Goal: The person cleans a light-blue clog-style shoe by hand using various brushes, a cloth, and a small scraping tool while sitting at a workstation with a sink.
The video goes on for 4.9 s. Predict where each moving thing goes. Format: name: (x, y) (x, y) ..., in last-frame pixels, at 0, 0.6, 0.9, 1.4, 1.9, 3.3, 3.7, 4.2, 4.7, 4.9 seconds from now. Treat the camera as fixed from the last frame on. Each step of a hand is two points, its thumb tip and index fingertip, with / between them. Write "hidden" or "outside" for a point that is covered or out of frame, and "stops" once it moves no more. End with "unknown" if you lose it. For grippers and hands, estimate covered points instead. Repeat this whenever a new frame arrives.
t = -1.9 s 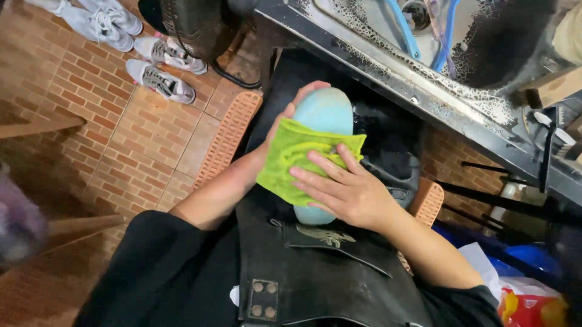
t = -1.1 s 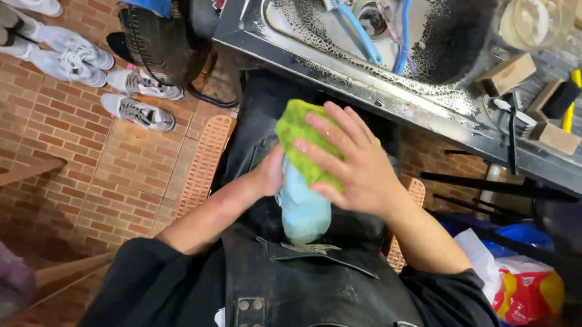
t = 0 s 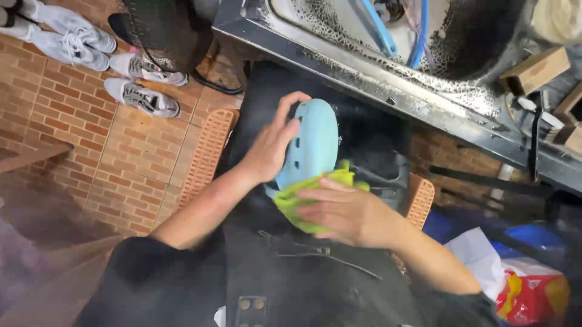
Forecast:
light-blue clog: (309, 154) (310, 169) (322, 166) (328, 177) (308, 160) (316, 178) (307, 201) (324, 262) (308, 267) (285, 261)
lime-green cloth: (311, 197) (323, 165) (339, 219) (343, 114) (367, 126) (414, 182) (333, 166) (423, 223) (343, 238) (338, 256)
left hand: (296, 115)/(308, 93) (317, 123)/(316, 98) (327, 129)/(328, 95) (327, 150)/(328, 107) (271, 102)/(323, 99) (324, 93)/(354, 121) (318, 132)/(342, 136) (337, 216)/(383, 215) (315, 262)/(337, 212) (267, 268)/(322, 217)
right hand: (311, 230)/(304, 215) (324, 207)/(312, 191) (347, 238)/(338, 227) (362, 108)/(336, 103) (390, 134)/(392, 109) (436, 196)/(462, 174) (363, 201)/(334, 189) (440, 257)/(443, 236) (355, 293)/(347, 236) (333, 296)/(327, 274)

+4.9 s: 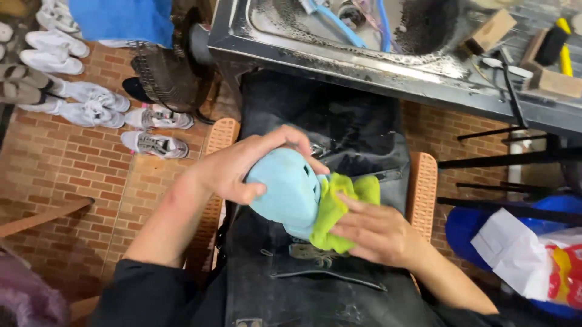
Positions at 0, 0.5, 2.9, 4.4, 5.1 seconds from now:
light-blue clog: (287, 191) (314, 166) (316, 170) (323, 185) (318, 178)
lime-green cloth: (342, 207) (403, 181) hidden outside outside
thin black brush: (511, 89) (511, 89) hidden (393, 120) (384, 150)
left hand: (271, 194)/(313, 151) (278, 134)/(314, 116) (324, 108)/(336, 127) (336, 127)/(351, 148) (330, 117)/(342, 140)
right hand: (345, 245)/(336, 227) (426, 177)/(423, 159) (422, 56)/(428, 77) (387, 98)/(402, 132) (344, 160)/(375, 178)

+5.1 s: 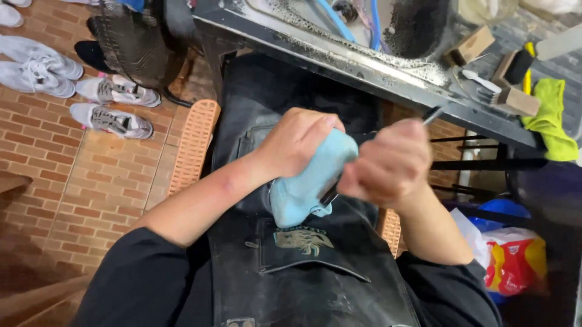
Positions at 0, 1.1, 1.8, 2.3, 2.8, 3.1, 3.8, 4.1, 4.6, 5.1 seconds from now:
light-blue clog: (312, 179) (315, 173) (333, 178) (323, 170) (297, 153) (297, 153) (293, 153) (294, 156) (289, 156) (302, 158)
thin black brush: (382, 154) (400, 111) (401, 114) (400, 122) (346, 135) (360, 124) (346, 144) (330, 148) (341, 153) (329, 162)
left hand: (332, 116)/(339, 140) (329, 107)/(337, 132) (340, 120)/(352, 140) (338, 108)/(341, 134) (302, 84)/(297, 115) (309, 93)/(309, 100) (298, 98)/(298, 84) (299, 105)/(306, 102) (284, 104)/(293, 102) (299, 98)/(314, 105)
right hand: (343, 163)/(370, 182) (385, 103)/(406, 130) (378, 101)/(400, 127) (375, 114)/(393, 138) (319, 139)/(336, 142) (345, 113)/(356, 138) (332, 134)/(340, 155) (313, 138)/(326, 163) (326, 141)/(335, 165) (313, 156)/(323, 177)

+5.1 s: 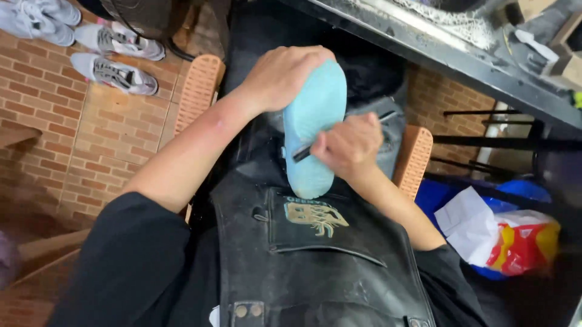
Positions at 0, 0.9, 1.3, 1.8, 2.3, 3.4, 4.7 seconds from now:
thin black brush: (344, 136) (366, 105) (388, 64) (389, 58) (372, 92) (379, 110) (351, 157)
left hand: (316, 58)/(332, 68) (293, 62)/(328, 54) (316, 68)/(350, 63) (311, 71)/(343, 68) (319, 60)/(348, 68) (311, 59)/(338, 64) (292, 68)/(323, 65)
right hand: (326, 129)/(335, 152) (353, 94)/(358, 117) (373, 50)/(379, 72) (379, 36)/(388, 77) (323, 89)/(362, 118) (357, 105)/(369, 121) (338, 149)/(345, 167)

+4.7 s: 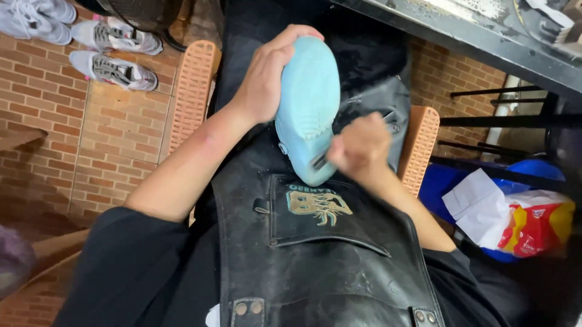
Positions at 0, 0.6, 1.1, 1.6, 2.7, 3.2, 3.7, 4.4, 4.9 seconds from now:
light-blue clog: (307, 111) (312, 106) (335, 98) (352, 100) (365, 62) (304, 106) (304, 84) (298, 80) (300, 78)
thin black brush: (353, 141) (357, 136) (395, 130) (385, 124) (398, 95) (405, 111) (358, 106) outside outside
left hand: (286, 47)/(319, 43) (287, 50)/(310, 41) (322, 35)/(338, 30) (368, 119)/(353, 12) (330, 118)/(328, 105) (271, 94)/(289, 79) outside outside/(309, 17) outside/(308, 15)
right hand: (339, 133)/(347, 151) (348, 125)/(356, 142) (413, 122)/(405, 140) (349, 151)/(371, 105) (374, 102)/(383, 114) (360, 114)/(406, 106) (327, 122)/(351, 125) outside outside

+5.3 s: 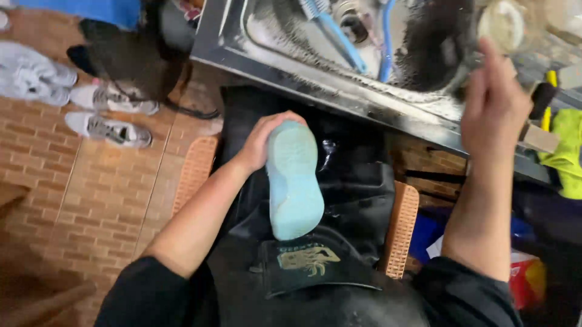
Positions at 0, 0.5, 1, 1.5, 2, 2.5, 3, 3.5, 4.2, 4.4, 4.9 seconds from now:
light-blue clog: (294, 180) (287, 183) (293, 207) (298, 232) (296, 195) (296, 199) (299, 199) (298, 204) (290, 200) (295, 204) (292, 207)
thin black brush: (475, 68) (325, 167) (313, 193) (318, 193) (323, 193) (326, 186) (328, 179) (321, 176) (313, 210) (313, 202) (311, 177)
left hand: (282, 116)/(303, 129) (281, 120)/(305, 130) (289, 138)/(312, 140) (288, 167)/(313, 172) (274, 133)/(306, 135) (290, 133)/(314, 140) (298, 133)/(321, 141) (293, 140)/(316, 146) (284, 136)/(305, 143) (293, 141)/(315, 145) (288, 143)/(306, 157)
right hand: (485, 70)/(483, 41) (333, 171)/(313, 147) (319, 193)/(294, 170) (346, 227)/(331, 198) (331, 194)/(318, 182) (327, 200)/(317, 185) (333, 187)/(325, 173) (329, 180)/(320, 163) (319, 215)/(308, 201) (318, 195)/(306, 182) (320, 184)/(309, 169)

